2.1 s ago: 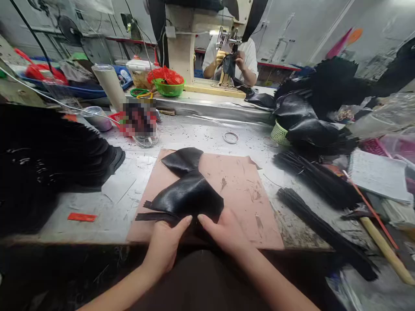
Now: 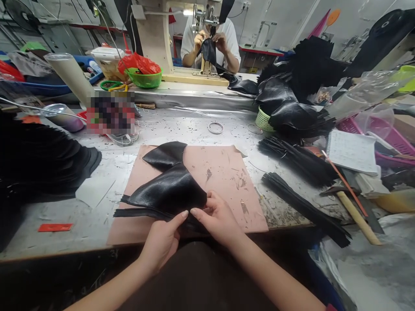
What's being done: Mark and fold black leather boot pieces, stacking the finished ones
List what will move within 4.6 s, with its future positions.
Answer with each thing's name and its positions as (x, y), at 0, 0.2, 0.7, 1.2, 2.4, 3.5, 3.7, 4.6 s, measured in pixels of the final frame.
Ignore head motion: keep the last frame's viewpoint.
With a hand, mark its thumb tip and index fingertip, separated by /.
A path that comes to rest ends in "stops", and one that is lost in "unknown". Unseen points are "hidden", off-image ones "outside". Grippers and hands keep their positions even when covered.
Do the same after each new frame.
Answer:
black leather boot piece with zipper: (170, 185) (169, 184) (169, 184) (169, 185) (167, 186) (170, 186) (169, 184) (186, 178)
left hand: (191, 209)/(190, 214) (190, 208)/(192, 209) (190, 211)/(192, 207) (189, 213)/(191, 208) (188, 215)/(186, 209) (188, 219)/(189, 221) (184, 213)/(185, 211) (183, 241)/(204, 240)
right hand: (192, 209)/(190, 213) (195, 216)/(194, 217) (202, 219)/(196, 223) (202, 218)/(209, 208) (199, 219)/(204, 209) (192, 215)/(191, 217) (193, 213)/(193, 216) (272, 203)/(266, 193)

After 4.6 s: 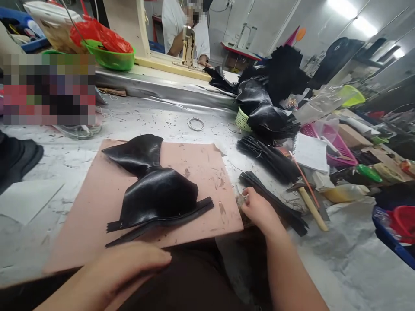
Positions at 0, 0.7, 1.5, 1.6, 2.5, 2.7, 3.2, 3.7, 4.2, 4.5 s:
white marking pen: (243, 197) (219, 211) (199, 218) (198, 218) (199, 220) stops
left hand: (148, 265)/(173, 260) (172, 228)/(174, 236) (169, 232)/(171, 240) (170, 233)/(171, 240) (171, 233)/(172, 240) (170, 234)/(171, 240) (170, 233)/(170, 241) (171, 233)/(171, 241) (172, 234)/(170, 242) (174, 234)/(171, 242)
right hand: (248, 204)/(242, 194) (204, 209)/(201, 209) (188, 214)/(185, 223) stops

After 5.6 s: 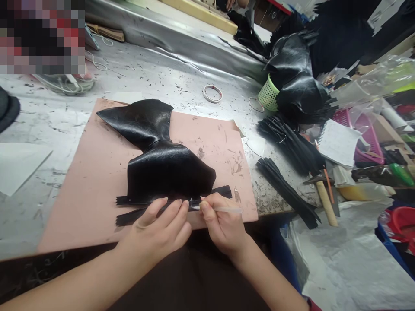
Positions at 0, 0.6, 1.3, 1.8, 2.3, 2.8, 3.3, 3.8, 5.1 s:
black leather boot piece with zipper: (165, 161) (165, 161) (160, 160) (133, 164) (147, 217) (159, 206) (166, 201) (153, 220) (169, 296)
white marking pen: (218, 208) (219, 208) (260, 165) hidden hidden hidden hidden hidden hidden
small white paper piece: hidden hidden hidden hidden (79, 137) (116, 127) (59, 82) (78, 100) (78, 100)
narrow black tape strip: hidden hidden hidden hidden hidden hidden hidden (113, 155) (150, 161)
left hand: (182, 220)/(181, 225) (184, 219)/(180, 228) (116, 192)/(110, 186) (130, 201)/(134, 174) (93, 231)/(104, 223) (106, 142)/(123, 142) (90, 113)/(86, 128) (85, 149)/(90, 152) (117, 170)/(127, 153)
right hand: (205, 203)/(200, 214) (208, 202)/(201, 211) (257, 175)/(258, 179) (164, 215)/(166, 209) unknown

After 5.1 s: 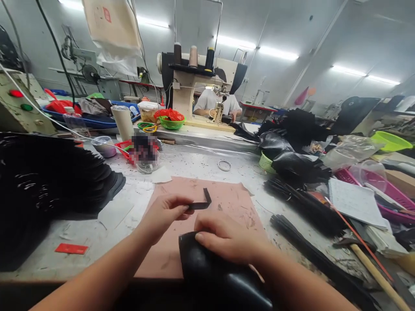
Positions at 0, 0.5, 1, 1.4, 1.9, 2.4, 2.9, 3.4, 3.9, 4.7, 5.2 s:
black leather boot piece with zipper: (215, 272) (222, 269) (222, 272) (222, 271) (223, 272) (223, 271) (220, 272) (218, 267) (215, 274) (215, 269) (226, 272)
narrow black tape strip: (204, 204) (208, 217) (207, 219) (208, 219) (209, 219) (206, 230) (206, 234) (223, 209) (221, 216) (223, 212) (226, 211)
left hand: (193, 207)/(194, 201) (192, 235)/(193, 222) (191, 236)/(193, 224) (193, 238)/(196, 227) (196, 240)/(197, 230) (195, 233)/(191, 225) (198, 241)/(200, 241) (195, 244)/(194, 248) (195, 256)/(200, 257) (196, 255)/(206, 261) (200, 251)/(203, 259)
right hand: (198, 238)/(199, 243) (202, 237)/(206, 243) (203, 236)/(208, 244) (206, 236)/(213, 245) (208, 236)/(216, 246) (210, 238)/(219, 245) (211, 243)/(216, 249) (214, 238)/(218, 244) (209, 242)/(215, 252) (217, 250)/(220, 254) (217, 245)/(220, 248)

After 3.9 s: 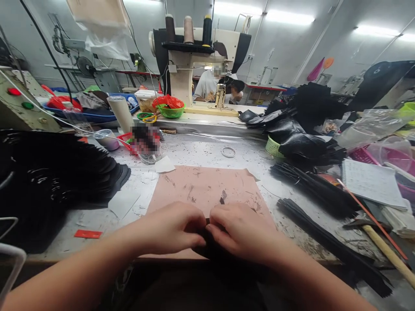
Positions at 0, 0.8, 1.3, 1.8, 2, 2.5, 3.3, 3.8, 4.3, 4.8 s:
black leather boot piece with zipper: (217, 255) (217, 251) (228, 253) (229, 255) (232, 255) (236, 245) (232, 250) (229, 249) (237, 247) (238, 245)
narrow black tape strip: (222, 201) (224, 198) (227, 196) (212, 215) (215, 216) (217, 212) (233, 187) (220, 210) (222, 207) (222, 205)
left hand: (197, 240)/(202, 240) (198, 239)/(208, 244) (202, 235)/(205, 242) (205, 236)/(215, 244) (211, 233)/(211, 242) (215, 226)/(213, 232) (213, 236)/(219, 232) (215, 228)/(217, 233) (219, 222)/(213, 228) (222, 222)/(218, 225)
right hand: (211, 227)/(216, 235) (218, 234)/(222, 237) (218, 229)/(221, 232) (216, 229)/(220, 232) (227, 228)/(226, 229) (233, 216)/(232, 220) (229, 224)/(233, 232) (230, 221)/(235, 232) (238, 217)/(247, 223) (236, 215)/(242, 220)

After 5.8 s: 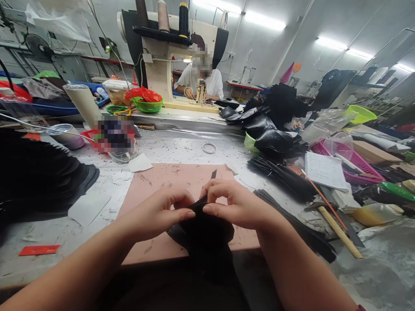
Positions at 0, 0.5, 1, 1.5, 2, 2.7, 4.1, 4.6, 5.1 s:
black leather boot piece with zipper: (206, 236) (205, 235) (198, 236) (197, 241) (197, 238) (200, 235) stops
narrow black tape strip: (203, 200) (203, 198) (202, 200) (203, 205) (199, 203) (201, 201) (199, 194) (198, 192) (200, 190)
left hand: (195, 212)/(192, 215) (195, 210)/(195, 209) (197, 206)/(197, 208) (196, 207)/(198, 210) (193, 210)/(193, 211) (196, 206)/(197, 205) (193, 205)/(195, 210) (194, 204)/(188, 209) (194, 205)/(188, 209)
right hand: (204, 209)/(216, 214) (205, 204)/(216, 210) (206, 205)/(214, 214) (202, 209)/(207, 211) (207, 213)/(215, 221) (207, 207)/(214, 215) (204, 204)/(207, 207) (204, 205)/(203, 208) (201, 201)/(202, 205)

